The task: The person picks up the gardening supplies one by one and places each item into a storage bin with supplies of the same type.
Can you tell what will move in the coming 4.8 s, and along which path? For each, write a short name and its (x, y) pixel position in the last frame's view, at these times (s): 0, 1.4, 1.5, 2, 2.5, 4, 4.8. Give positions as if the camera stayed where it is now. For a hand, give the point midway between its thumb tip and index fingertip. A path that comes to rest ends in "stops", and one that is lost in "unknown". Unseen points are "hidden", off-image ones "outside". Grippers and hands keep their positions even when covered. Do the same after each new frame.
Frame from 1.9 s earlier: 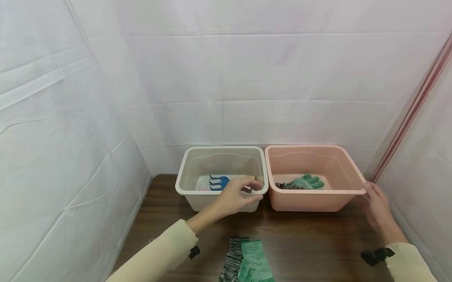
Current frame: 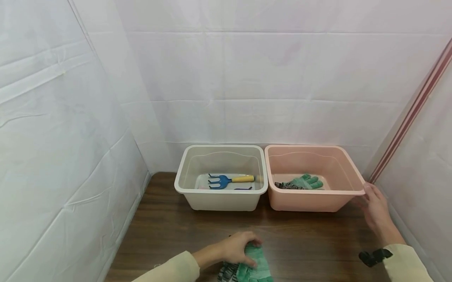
green glove: (255, 265) (256, 257) (256, 256) (257, 245) (261, 241) (267, 232) (274, 220)
left hand: (254, 247) (251, 237) (251, 236) (251, 226) (254, 222) (258, 214) (265, 201)

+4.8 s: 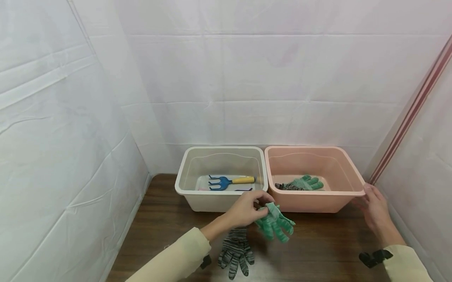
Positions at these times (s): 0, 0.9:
green glove: (274, 221) (276, 207)
left hand: (265, 202) (265, 191)

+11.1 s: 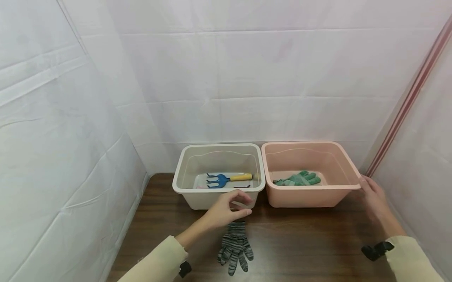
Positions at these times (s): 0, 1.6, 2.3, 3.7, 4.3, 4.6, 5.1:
left hand: (246, 202) (229, 221) (230, 226) (232, 228) (232, 230) (232, 231) (231, 227)

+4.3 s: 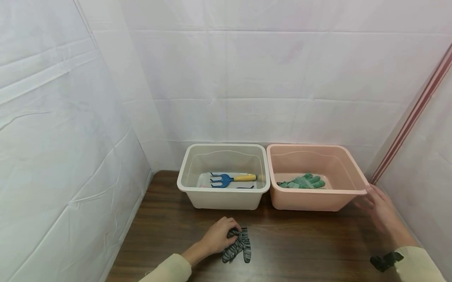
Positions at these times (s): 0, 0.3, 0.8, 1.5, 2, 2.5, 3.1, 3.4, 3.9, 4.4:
grey and black striped glove: (237, 244) (236, 245) (238, 243) (239, 239) (244, 234) (249, 232) (256, 230) (264, 222) (273, 214) (273, 211)
left hand: (235, 230) (234, 231) (234, 227) (235, 223) (239, 218) (244, 216) (250, 215) (256, 208) (263, 200) (262, 199)

